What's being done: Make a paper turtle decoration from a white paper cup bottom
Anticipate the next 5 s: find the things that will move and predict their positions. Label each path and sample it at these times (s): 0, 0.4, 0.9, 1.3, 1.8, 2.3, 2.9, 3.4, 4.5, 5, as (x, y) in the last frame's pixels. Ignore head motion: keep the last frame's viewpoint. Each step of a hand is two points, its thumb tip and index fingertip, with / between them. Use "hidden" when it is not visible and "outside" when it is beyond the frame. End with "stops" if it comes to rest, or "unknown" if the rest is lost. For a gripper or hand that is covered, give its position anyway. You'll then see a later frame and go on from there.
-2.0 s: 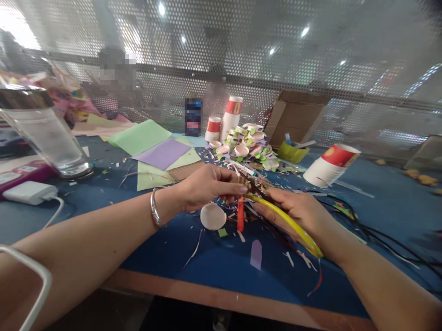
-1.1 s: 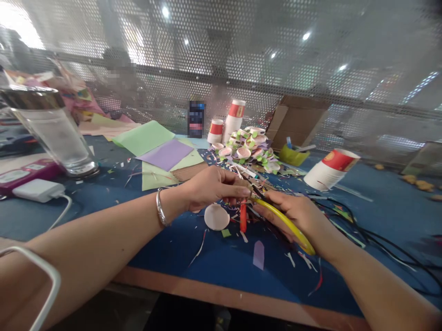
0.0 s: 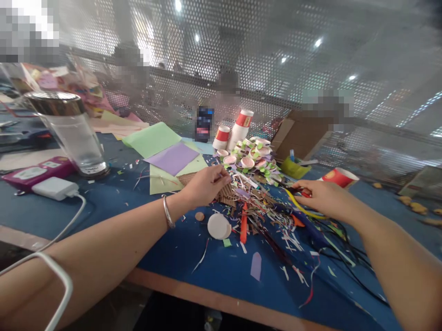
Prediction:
yellow-handled scissors: (297, 200) (285, 196) stops
brown cardboard disc: (227, 177) (228, 179) (231, 184) (240, 196) (244, 203) (243, 209) (224, 224) (220, 224) (241, 201) (241, 201)
left hand: (232, 180)/(228, 184) (233, 180)/(229, 184) (238, 182)/(233, 187) (246, 187)/(240, 193) (247, 190)/(243, 193) (237, 200)/(231, 203) (227, 217)/(227, 219) (220, 215)/(225, 212) (242, 201)/(245, 196) (247, 196)/(242, 194)
right hand: (292, 196)/(289, 192) (284, 194)/(277, 192) (284, 189)/(279, 188) (254, 196)/(253, 203) (250, 197)/(252, 204) (250, 203)/(253, 213) (235, 216)/(238, 225) (239, 215)/(241, 223) (247, 207)/(245, 212) (248, 212)/(245, 209)

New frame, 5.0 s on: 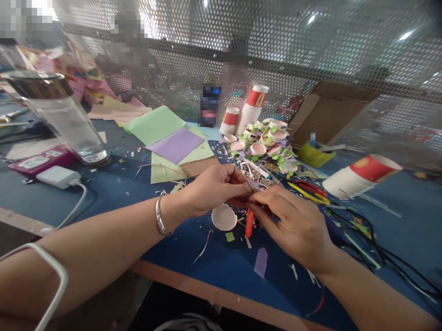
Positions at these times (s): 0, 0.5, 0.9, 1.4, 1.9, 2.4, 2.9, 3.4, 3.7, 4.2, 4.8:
brown cardboard disc: (246, 194) (251, 192) (240, 174) (246, 174) (245, 174) (240, 166) (240, 164) (243, 165) (241, 163) (242, 166) (242, 168)
blue hot glue gun: (333, 226) (333, 226) (333, 226) (333, 226) (333, 226) (341, 192) (370, 158) (374, 157) (348, 162) (320, 176) (313, 179)
left hand: (253, 188)/(247, 186) (253, 191)/(252, 187) (245, 174)/(241, 172) (247, 177)/(242, 175) (247, 177)/(242, 175) (240, 167)/(231, 165) (241, 167)/(231, 165) (243, 167)/(233, 166) (241, 167)/(233, 164) (242, 169)/(234, 164) (243, 170)/(237, 167)
right hand: (253, 206)/(249, 203) (291, 178)/(290, 187) (315, 191)/(320, 194) (319, 189)/(324, 193) (321, 225)/(337, 224) (329, 195)/(331, 196) (352, 173)/(347, 170) (357, 166)/(354, 169) (325, 180)/(323, 189) (292, 189)/(295, 200) (290, 192)/(284, 192)

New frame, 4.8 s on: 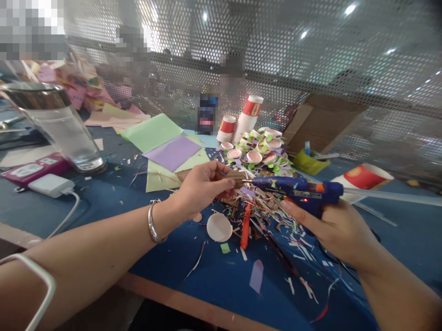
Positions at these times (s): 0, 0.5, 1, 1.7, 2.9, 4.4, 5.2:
brown cardboard disc: (236, 178) (236, 179) (236, 180) (236, 175) (236, 179) (251, 206) (252, 214)
purple paper strip with a pointed tip: (257, 276) (257, 276) (257, 276) (257, 276) (258, 276) (259, 217) (255, 224)
left hand: (238, 180)/(231, 177) (239, 182)/(232, 179) (237, 182)/(232, 180) (232, 173)/(230, 177) (233, 178)/(229, 181) (260, 219)/(244, 211) (255, 226)/(247, 219)
right hand: (284, 203)/(279, 202) (284, 203)/(278, 203) (285, 203)/(290, 216) (292, 193)/(312, 216) (262, 276)/(258, 266) (258, 219)/(266, 223) (252, 227)/(257, 228)

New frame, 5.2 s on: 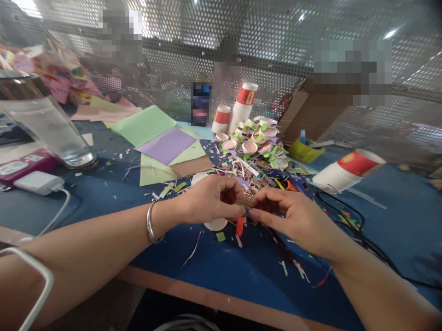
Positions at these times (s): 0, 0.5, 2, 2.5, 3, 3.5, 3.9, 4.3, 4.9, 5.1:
brown cardboard disc: (245, 202) (246, 204) (246, 200) (248, 193) (251, 199) (255, 211) (257, 213) (256, 213) (244, 191) (236, 172)
purple paper strip with a pointed tip: (249, 211) (249, 214) (253, 211) (257, 182) (255, 183) (258, 191) (259, 192) (256, 191) (240, 174) (229, 161)
left hand: (248, 214)/(240, 207) (251, 218)/(242, 210) (252, 213)/(242, 205) (252, 196)/(235, 191) (255, 199)/(247, 202) (255, 210)/(249, 212) (264, 212)/(251, 214) (266, 213)/(249, 213) (246, 191)/(237, 189) (234, 175)/(226, 175)
right hand: (246, 215)/(250, 216) (248, 212)/(253, 220) (252, 209)/(254, 214) (250, 201)/(251, 199) (255, 201)/(255, 207) (254, 199)/(258, 207) (257, 199)/(261, 206) (254, 199)/(258, 206) (259, 198)/(259, 206) (259, 199)/(259, 204)

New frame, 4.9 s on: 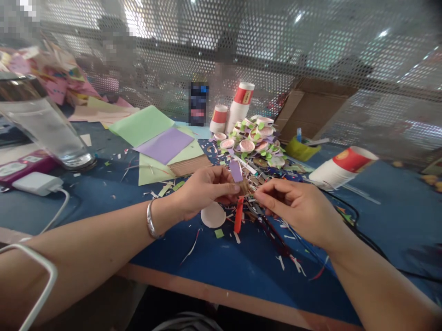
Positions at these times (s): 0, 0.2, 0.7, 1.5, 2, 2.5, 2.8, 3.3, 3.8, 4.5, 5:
brown cardboard disc: (241, 188) (233, 170) (216, 156) (219, 159) (218, 158) (219, 159) (220, 160) (223, 163) (229, 169) (242, 187) (228, 174)
purple paper strip with a pointed tip: (236, 171) (225, 159) (208, 145) (211, 146) (211, 146) (212, 147) (214, 149) (214, 153) (220, 163) (217, 169) (215, 173)
small purple paper strip: (240, 181) (240, 181) (240, 181) (240, 181) (240, 181) (239, 183) (240, 183) (243, 201) (248, 224) (244, 238) (244, 238)
left hand: (243, 188)/(234, 186) (231, 173)/(223, 173) (215, 157)/(208, 158) (219, 158)/(211, 160) (216, 158)/(210, 159) (217, 160)/(210, 161) (219, 162)/(213, 162) (222, 167)/(218, 165) (228, 175)/(226, 171) (250, 196)/(233, 173) (240, 179)/(225, 159)
right hand: (255, 195)/(256, 202) (256, 196)/(256, 201) (260, 194)/(258, 196) (235, 179)/(236, 178) (239, 177)/(237, 176) (242, 178)/(239, 176) (250, 181)/(244, 180) (239, 185)/(240, 186) (254, 218)/(251, 222) (246, 193)/(244, 193) (284, 183)/(286, 184)

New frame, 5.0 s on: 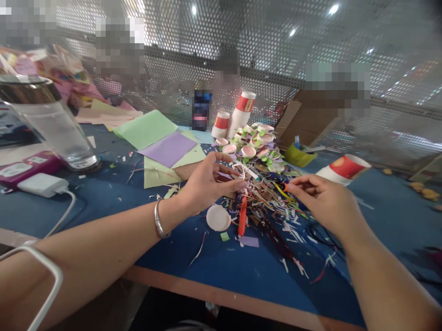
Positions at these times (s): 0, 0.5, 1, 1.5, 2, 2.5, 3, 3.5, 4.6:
blue hot glue gun: (299, 192) (302, 192) (323, 175) (320, 183) (324, 183) (308, 184) (306, 190) (305, 193) (303, 196)
left hand: (248, 183)/(232, 164) (247, 192)/(233, 163) (241, 191)/(238, 161) (243, 192)/(245, 158) (242, 191)/(247, 155) (239, 190)/(248, 158) (237, 190)/(249, 159) (237, 190)/(248, 162) (237, 192)/(246, 164)
right hand: (286, 187)/(288, 188) (294, 190)/(297, 195) (320, 180)/(315, 183) (310, 191)/(302, 193) (311, 195)/(305, 197) (290, 203)/(299, 215) (288, 207)/(294, 222) (290, 209)/(299, 226) (289, 209)/(297, 226)

